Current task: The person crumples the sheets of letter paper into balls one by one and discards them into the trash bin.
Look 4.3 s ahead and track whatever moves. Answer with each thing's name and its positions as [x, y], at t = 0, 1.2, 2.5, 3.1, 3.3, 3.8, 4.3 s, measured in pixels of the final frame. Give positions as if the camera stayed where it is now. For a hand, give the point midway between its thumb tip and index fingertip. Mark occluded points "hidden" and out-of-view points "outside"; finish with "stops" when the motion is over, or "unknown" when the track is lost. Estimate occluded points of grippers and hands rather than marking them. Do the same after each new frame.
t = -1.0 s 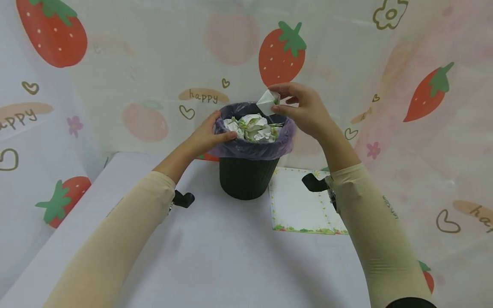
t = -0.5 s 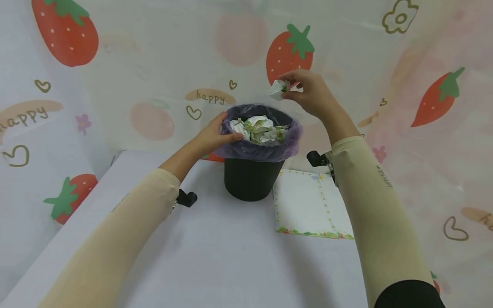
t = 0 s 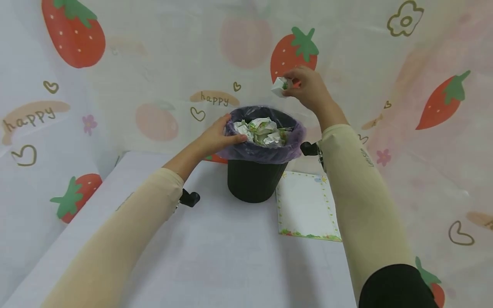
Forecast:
crumpled letter paper ball: [281, 86] [283, 121] stops
left hand: [236, 127] [236, 128] [235, 127] [228, 133] [226, 137] [238, 160] [264, 189]
right hand: [278, 90] [279, 96] [292, 135] [293, 157] [294, 162] [296, 175] [303, 185]

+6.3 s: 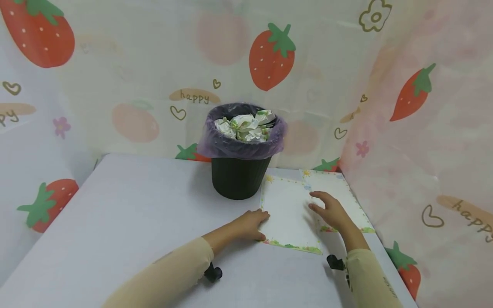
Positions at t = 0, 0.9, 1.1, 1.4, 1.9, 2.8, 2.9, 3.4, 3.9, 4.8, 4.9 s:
letter paper with decorated border: [290, 212] [286, 238] [285, 239] [286, 238] [285, 238] [285, 235] [286, 234] [286, 230] [280, 220] [251, 189] [250, 192]
left hand: [263, 221] [253, 246] [251, 247] unknown
right hand: [302, 196] [300, 206] [300, 206] [299, 207] [299, 207] [305, 210] [306, 209] [309, 208] [310, 201] [285, 184] [284, 182]

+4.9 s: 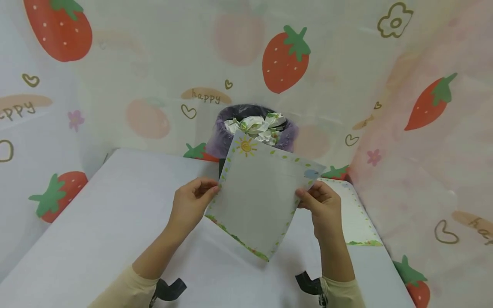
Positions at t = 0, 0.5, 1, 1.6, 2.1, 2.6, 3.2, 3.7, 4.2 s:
letter paper with decorated border: [258, 195] [255, 190] [243, 187] [243, 189] [253, 193] [249, 203] [240, 204] [234, 217] [240, 212]
left hand: [219, 185] [232, 190] [226, 184] [212, 175] [238, 196] [243, 201] [236, 193] [238, 199] [235, 193]
right hand: [292, 187] [275, 186] [260, 190] [258, 197] [256, 197] [240, 207] [251, 192] [235, 208] [238, 217]

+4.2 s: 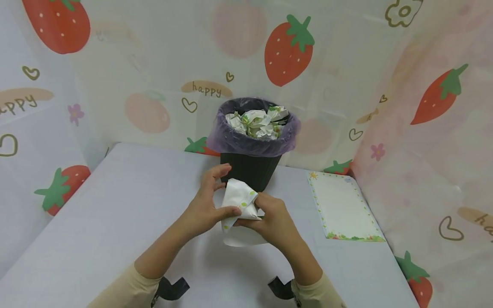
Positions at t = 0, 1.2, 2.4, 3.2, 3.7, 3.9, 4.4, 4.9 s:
letter paper with decorated border: [241, 208] [234, 217] [247, 207] [238, 214] [261, 206] [262, 207] [246, 207] [243, 207]
left hand: [235, 189] [228, 194] [244, 213] [238, 203] [243, 202] [243, 208] [242, 197] [236, 197]
right hand: [238, 212] [253, 219] [245, 199] [237, 211] [259, 191] [260, 190] [245, 197] [251, 212]

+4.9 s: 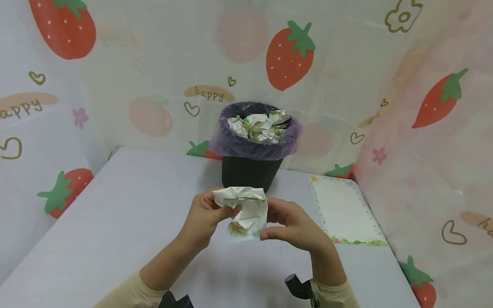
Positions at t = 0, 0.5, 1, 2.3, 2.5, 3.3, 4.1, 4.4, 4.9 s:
left hand: [238, 199] [241, 201] [246, 203] [245, 212] [248, 211] [239, 203] stops
right hand: [252, 215] [247, 205] [245, 197] [240, 202] [239, 199] [240, 201] [246, 198] stops

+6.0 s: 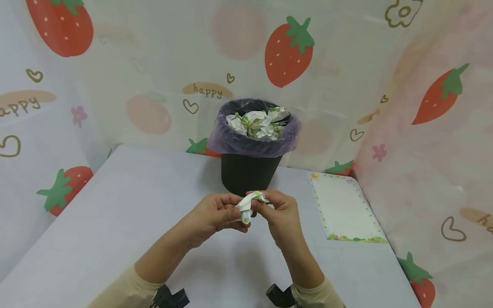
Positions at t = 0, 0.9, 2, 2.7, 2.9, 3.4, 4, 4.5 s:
left hand: [244, 206] [249, 203] [249, 205] [247, 207] [246, 205] [244, 210] [246, 204] [233, 185]
right hand: [245, 196] [240, 198] [246, 202] [243, 201] [244, 197] [243, 206] [248, 201] [256, 191]

